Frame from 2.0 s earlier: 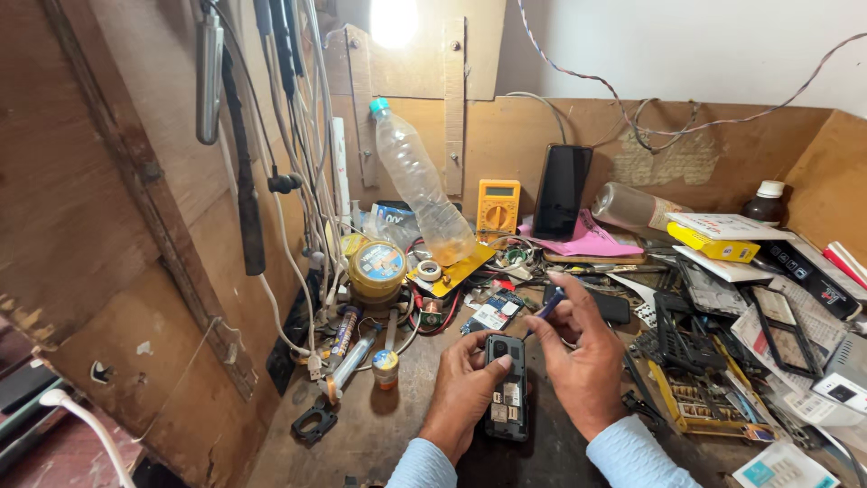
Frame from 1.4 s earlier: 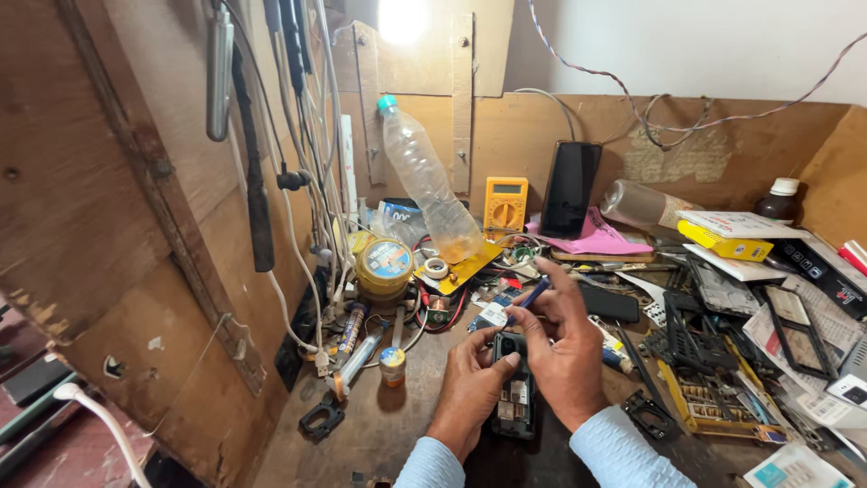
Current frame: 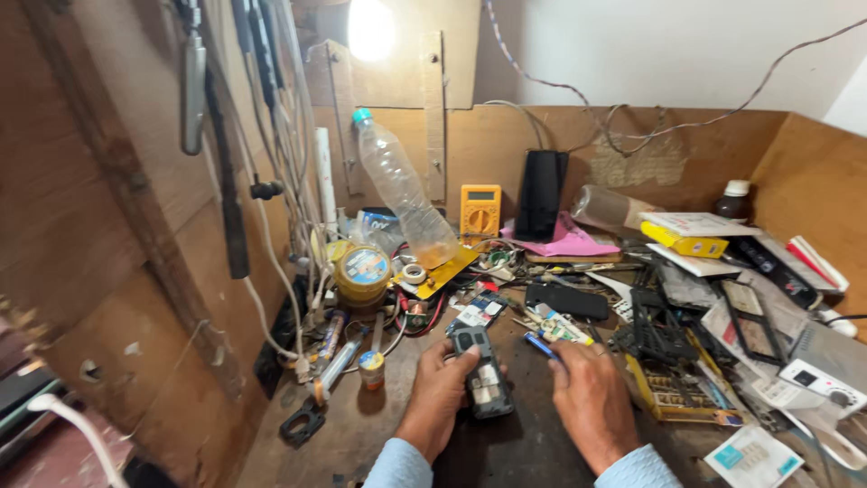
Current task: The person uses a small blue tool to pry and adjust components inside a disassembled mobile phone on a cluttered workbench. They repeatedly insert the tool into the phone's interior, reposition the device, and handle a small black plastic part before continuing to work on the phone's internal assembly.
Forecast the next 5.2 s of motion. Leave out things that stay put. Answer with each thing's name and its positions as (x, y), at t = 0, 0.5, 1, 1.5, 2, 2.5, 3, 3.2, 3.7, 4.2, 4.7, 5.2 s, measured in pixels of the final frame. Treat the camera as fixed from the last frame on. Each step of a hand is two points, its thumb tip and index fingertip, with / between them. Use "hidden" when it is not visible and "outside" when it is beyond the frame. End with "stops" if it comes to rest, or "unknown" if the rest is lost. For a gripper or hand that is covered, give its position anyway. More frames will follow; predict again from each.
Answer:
black keypad mobile phone: (482, 371) (490, 353) (495, 346) (493, 346) (495, 358) (503, 362) (469, 335) (454, 324) (459, 338) (482, 358) (496, 354) (486, 361)
left hand: (475, 347)/(479, 343) (482, 334)/(482, 321) (488, 316)/(474, 299) (491, 320)/(474, 298) (494, 332)/(474, 306) (489, 332)/(478, 314) (449, 317)/(445, 303) (431, 310)/(424, 298) (429, 319)/(425, 308) (454, 337)/(458, 322) (462, 326)/(475, 324) (467, 333)/(469, 326)
right hand: (555, 361)/(555, 348) (539, 370)/(536, 363) (530, 378)/(527, 363) (521, 378)/(523, 361) (528, 379)/(528, 364) (533, 383)/(533, 356) (550, 376)/(554, 355) (512, 408)/(522, 381) (507, 351)/(518, 341) (522, 358)/(522, 355) (511, 377)/(521, 359) (502, 399)/(513, 371)

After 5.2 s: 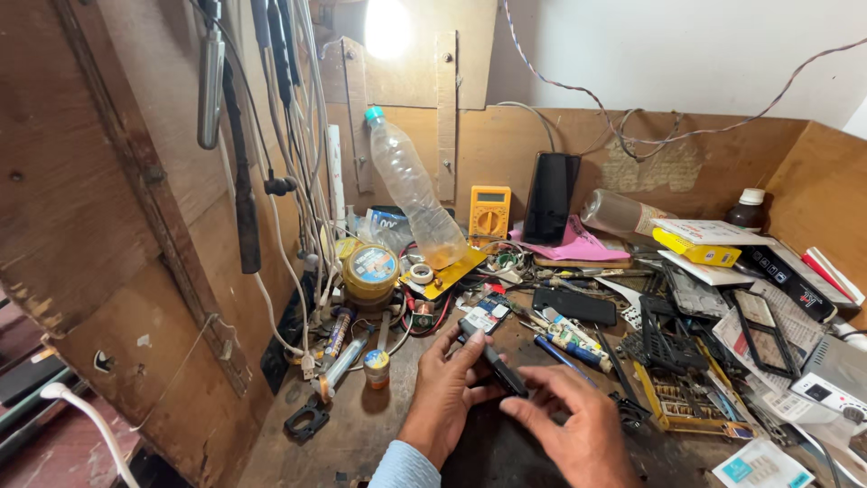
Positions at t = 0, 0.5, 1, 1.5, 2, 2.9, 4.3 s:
right hand: (512, 402)/(523, 373) (518, 395)/(526, 375) (513, 386)/(526, 376) (509, 383)/(523, 373) (571, 386)/(578, 372) (548, 359)/(557, 356) (505, 386)/(515, 373)

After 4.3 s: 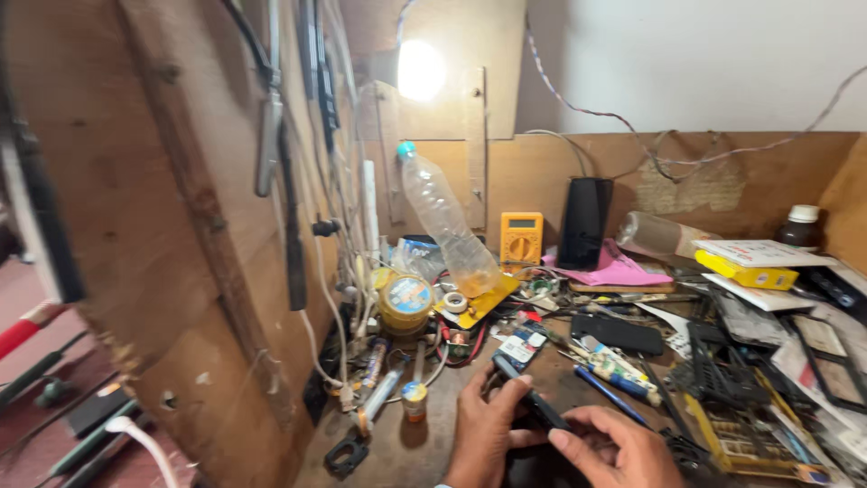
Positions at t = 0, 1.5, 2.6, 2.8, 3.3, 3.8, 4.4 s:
black keypad mobile phone: (532, 399) (532, 402) (539, 403) (539, 404) (542, 397) (552, 382) (557, 372)
thin metal pry blade with yellow label: hidden hidden (597, 351) (600, 352) (622, 355) (654, 322) (629, 334)
left hand: (523, 380)/(516, 363) (522, 384)/(518, 367) (532, 385)/(521, 368) (534, 386)/(523, 370) (537, 384)/(525, 363) (546, 366)/(534, 352) (552, 361)/(531, 333)
right hand: (555, 434)/(565, 419) (616, 350)/(630, 348) (606, 358)/(619, 351) (607, 359)/(620, 352) (619, 350)/(629, 340) (654, 311)/(645, 314) (634, 339)/(626, 338)

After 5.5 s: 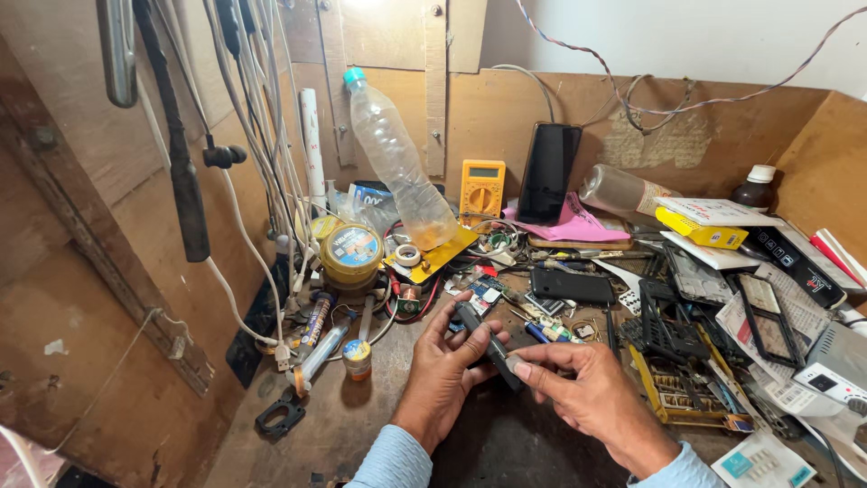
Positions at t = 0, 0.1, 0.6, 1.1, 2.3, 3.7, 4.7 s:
black keypad mobile phone: (490, 346) (491, 345) (496, 348) (510, 366) (521, 371) (535, 379) (537, 360)
thin metal pry blade with yellow label: (507, 355) (507, 355) (521, 357) (541, 375) (561, 368) (579, 384) (575, 357)
left hand: (485, 328)/(469, 295) (485, 329)/(468, 294) (496, 334)/(469, 299) (519, 345)/(478, 311) (538, 347)/(483, 321) (563, 371)/(500, 311) (537, 343)/(524, 322)
right hand: (519, 368)/(513, 362) (517, 366)/(510, 362) (527, 374)/(526, 355) (551, 390)/(547, 368) (563, 381)/(560, 363) (585, 406)/(580, 388) (585, 382)/(578, 363)

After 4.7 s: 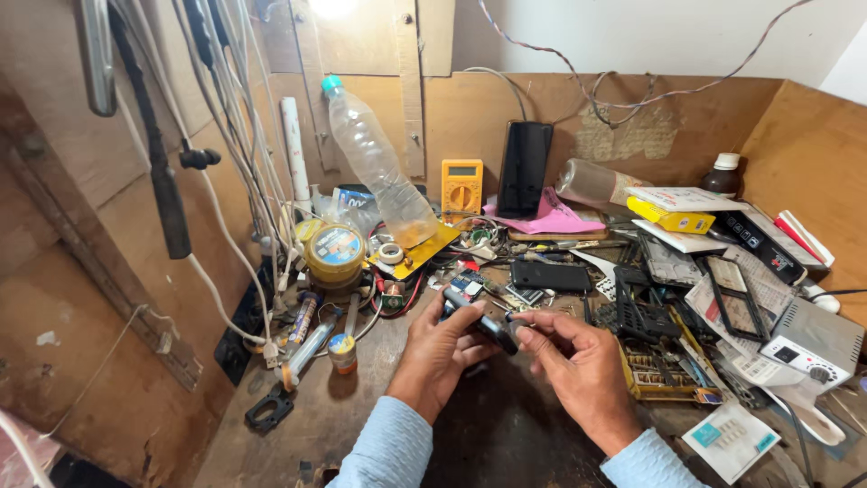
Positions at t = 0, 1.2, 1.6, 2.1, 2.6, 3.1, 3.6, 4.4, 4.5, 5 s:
black keypad mobile phone: (481, 320) (483, 324) (480, 326) (469, 340) (461, 328) (462, 338) (455, 338) (458, 342) stops
thin metal pry blade with yellow label: (512, 314) (509, 325) (521, 328) (551, 355) (531, 369) (522, 377) (504, 386) (503, 391) (506, 391) (530, 364)
left hand: (479, 305)/(472, 289) (478, 307)/(474, 293) (473, 315)/(453, 299) (468, 341)/(427, 311) (454, 307)/(450, 297) (445, 319)/(442, 289) (448, 321)/(430, 291) (449, 327)/(429, 295) (450, 328)/(429, 295) (462, 320)/(460, 316)
right hand: (520, 335)/(516, 320) (519, 335)/(511, 324) (549, 339)/(540, 322) (514, 347)/(522, 362) (490, 363)/(503, 345) (476, 389)/(484, 348) (472, 382)/(476, 343) (466, 389)/(474, 343) (469, 391)/(480, 342) (494, 363)/(496, 348)

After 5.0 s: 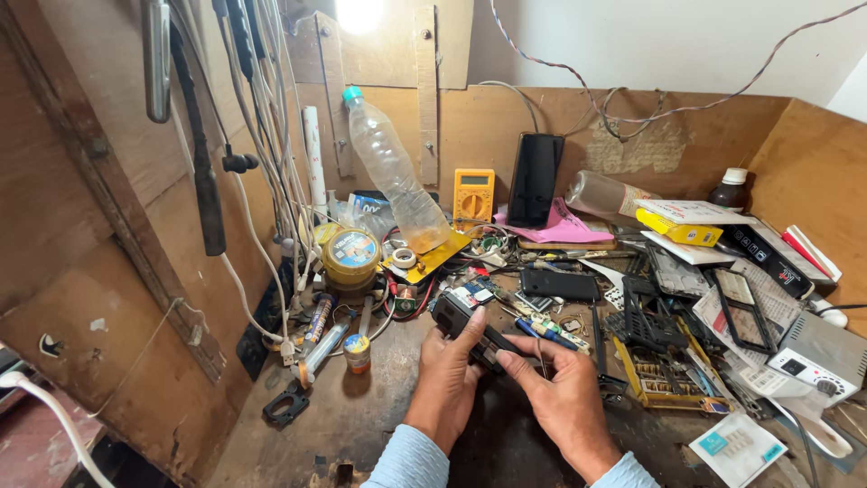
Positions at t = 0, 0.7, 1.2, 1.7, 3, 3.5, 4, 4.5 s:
thin metal pry blade with yellow label: (539, 358) (518, 331) (513, 335) (509, 331) (515, 332) (517, 345) (508, 341) (550, 388)
left hand: (476, 315)/(473, 313) (474, 330)/(456, 315) (478, 333)/(458, 318) (478, 331)/(459, 313) (463, 335)/(437, 298) (470, 338)/(443, 297) (470, 339)/(444, 297) (473, 346)/(453, 302)
right hand: (506, 356)/(507, 343) (522, 334)/(522, 323) (514, 343)/(512, 327) (510, 336)/(509, 324) (515, 339)/(512, 329) (513, 349)/(511, 332) (508, 343)/(508, 335) (519, 359)/(514, 358)

